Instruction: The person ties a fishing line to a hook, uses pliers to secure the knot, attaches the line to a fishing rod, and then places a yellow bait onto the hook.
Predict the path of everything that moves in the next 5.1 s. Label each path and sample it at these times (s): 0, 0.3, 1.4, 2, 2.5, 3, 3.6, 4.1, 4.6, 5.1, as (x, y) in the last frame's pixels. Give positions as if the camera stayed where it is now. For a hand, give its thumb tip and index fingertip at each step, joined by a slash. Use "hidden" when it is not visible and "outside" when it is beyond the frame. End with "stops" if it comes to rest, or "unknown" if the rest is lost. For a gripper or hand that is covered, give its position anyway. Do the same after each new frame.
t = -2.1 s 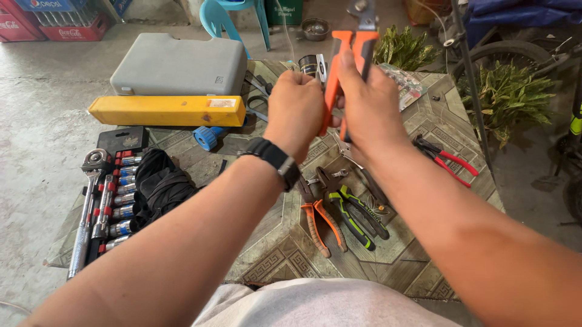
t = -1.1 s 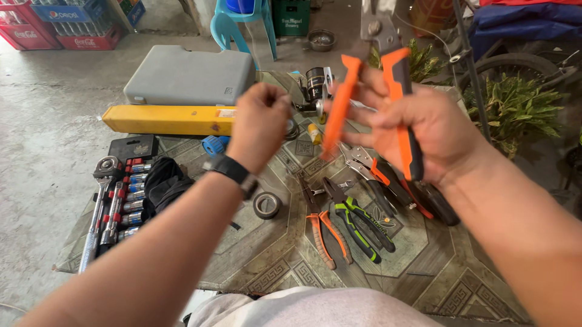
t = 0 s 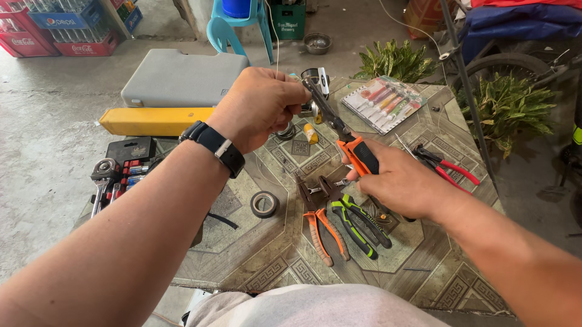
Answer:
orange and black handled snips: (355, 147) (356, 146) (383, 154) (374, 162) stops
blue-grey and orange fishing rod with red reel: (464, 80) (464, 80) (464, 80) (464, 80) (474, 73) (553, 41) (568, 67) (469, 83) (475, 73) (499, 72)
thin fishing line: (277, 60) (278, 63) (239, 101) (272, 123) (287, 159) (342, 210) hidden hidden (277, 6) (372, 9)
left hand: (306, 92)/(301, 101) (309, 93)/(302, 99) (252, 110)/(258, 115) (262, 121)/(267, 125) (286, 150)/(291, 158) (342, 223)/(342, 223) (246, 117)/(222, 67) (233, 29)/outside (274, 28)/(289, 41) (385, 21)/(394, 35)
right hand: (361, 183)/(342, 146) (364, 174)/(355, 133) (375, 168)/(393, 148) (420, 127)/(438, 116) (462, 106)/(459, 103) (514, 72)/(511, 77) (512, 98)/(506, 99) (460, 128)/(457, 126) (466, 118)/(465, 119) (474, 110)/(480, 105)

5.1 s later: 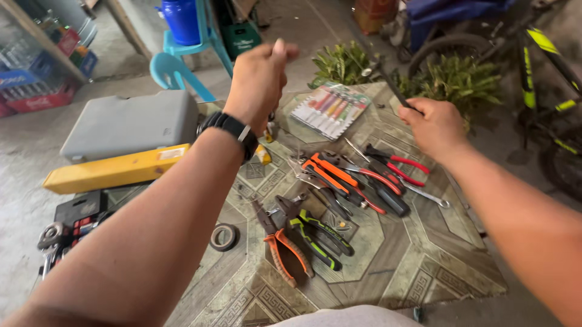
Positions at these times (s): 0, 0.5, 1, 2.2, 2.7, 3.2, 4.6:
blue-grey and orange fishing rod with red reel: (389, 82) (407, 74) (399, 75) (482, 117) (428, 114) (431, 144) (431, 138)
thin fishing line: (268, 35) (295, 26) (340, 0) hidden (316, 42) (402, 191) (325, 152)
left hand: (282, 45)/(299, 55) (317, 37)/(332, 44) outside/(378, 11) unknown
right hand: (401, 110)/(407, 104) (419, 102)/(418, 99) (413, 104)/(412, 99) (488, 154)/(491, 153) (427, 117)/(441, 150) (316, 24)/(332, 57) (535, 298)/(535, 326)

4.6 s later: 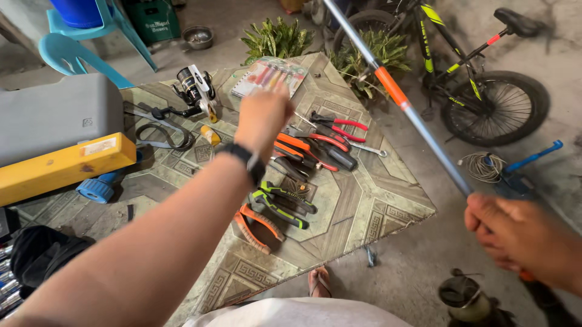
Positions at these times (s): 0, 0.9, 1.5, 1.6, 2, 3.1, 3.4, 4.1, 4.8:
blue-grey and orange fishing rod with red reel: (391, 86) (365, 100) (322, 29) (308, 21) (271, 47) (254, 85) (251, 79) stops
thin fishing line: (298, 111) (246, 134) (182, 136) (176, 127) (139, 125) (129, 153) (156, 153) (151, 160) (167, 154)
small yellow and white bait: (210, 136) (210, 136) (210, 136) (210, 136) (210, 136) (210, 136) (210, 136) (210, 136) (241, 118)
left hand: (292, 97)/(295, 110) (237, 137)/(239, 134) (176, 139)/(179, 137) (173, 134)/(177, 133) (136, 139)/(141, 142) (131, 159)/(130, 161) (156, 159)/(154, 160) (148, 160)/(149, 161) (164, 155)/(166, 155)
right hand: (479, 204)/(480, 227) (448, 234)/(443, 274) (388, 107)/(404, 139) (363, 88)/(380, 117) (319, 110)/(335, 128) (328, 135)/(338, 119) (291, 155)/(294, 139) (234, 154)/(234, 152) (238, 126)/(246, 112)

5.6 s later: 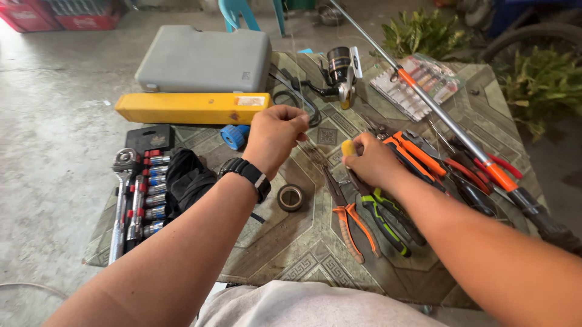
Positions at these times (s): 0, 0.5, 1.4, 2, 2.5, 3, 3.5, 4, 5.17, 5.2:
blue-grey and orange fishing rod with red reel: (406, 78) (406, 78) (406, 78) (406, 78) (406, 78) (406, 78) (406, 78) (384, 85) (348, 33) (347, 34)
thin fishing line: (309, 132) (319, 143) (321, 174) (301, 117) (304, 150) (302, 163) (283, 161) (273, 81) (310, 148) (310, 148)
left hand: (306, 120)/(307, 123) (315, 140)/(315, 143) (312, 203)/(319, 206) (287, 95)/(289, 101) (295, 152)/(297, 154) (284, 161)/(291, 151) (267, 74)/(271, 72) (258, 76)/(261, 79) (300, 140)/(306, 145) (300, 142)/(306, 147)
right hand: (345, 160)/(356, 149) (328, 162)/(316, 136) (351, 148)/(335, 139) (318, 158)/(312, 134) (330, 174)/(314, 144) (319, 161)/(311, 163) (311, 225)/(303, 229) (449, 169)/(454, 156) (457, 70)/(454, 61) (455, 70)/(452, 61)

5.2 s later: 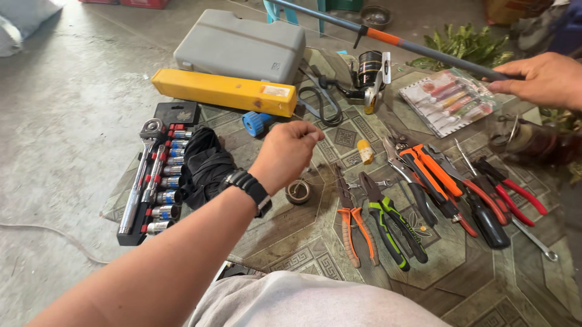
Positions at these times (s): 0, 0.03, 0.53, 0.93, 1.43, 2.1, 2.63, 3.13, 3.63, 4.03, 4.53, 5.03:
blue-grey and orange fishing rod with red reel: (384, 37) (383, 38) (354, 71) (357, 67) (345, 77) stops
thin fishing line: (323, 144) (324, 144) (299, 154) (285, 148) (282, 153) (290, 148) (283, 152) (272, 158) (222, 134) (228, 126) (216, 118) (254, 128)
small yellow and white bait: (365, 152) (365, 152) (365, 152) (365, 152) (353, 148) (257, 147) (205, 133) (178, 136) (98, 144) (157, 160) (213, 167) (210, 183)
left hand: (315, 135)/(320, 140) (315, 137)/(320, 142) (293, 151)/(299, 154) (286, 157)/(294, 157) (291, 157)/(298, 160) (287, 149)/(294, 148) (290, 151)/(298, 149) (275, 166)/(278, 163) (195, 102)/(217, 116) (230, 125)/(242, 133) (238, 120)/(252, 129) (230, 132)/(242, 140)
right hand: (493, 89)/(491, 80) (491, 89)/(490, 80) (465, 99)/(466, 86) (468, 96)/(476, 70) (356, 151)/(367, 134) (328, 137)/(323, 128) (279, 124)/(278, 121) (250, 127)/(250, 128) (229, 133)/(234, 129) (291, 155)/(297, 143) (401, 190)/(399, 183) (405, 142)/(410, 140)

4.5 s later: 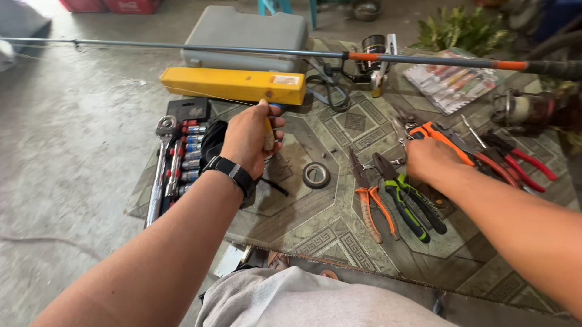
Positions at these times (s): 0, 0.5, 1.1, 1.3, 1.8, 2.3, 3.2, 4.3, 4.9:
thin fishing line: (241, 102) (277, 110) (182, 111) (165, 111) (143, 71) (153, 92) (142, 100) (137, 102) (72, 85)
small yellow and white bait: (268, 134) (261, 151) (176, 147) (144, 145) (60, 141) (31, 84) outside outside outside
left hand: (263, 103)/(276, 111) (256, 115)/(268, 123) (257, 132)/(264, 137) (238, 132)/(253, 131) (191, 152)/(192, 146) (127, 90)/(132, 86) (130, 102)/(136, 102) (114, 106)/(125, 107) (43, 82)/(60, 93)
right hand: (418, 166)/(415, 160) (425, 115)/(428, 113) (194, 110)/(198, 98) (160, 103)/(167, 103) (160, 72)/(167, 75) (169, 90)/(175, 96) (150, 84)/(157, 89) (153, 90)/(155, 98) (110, 75)/(108, 80)

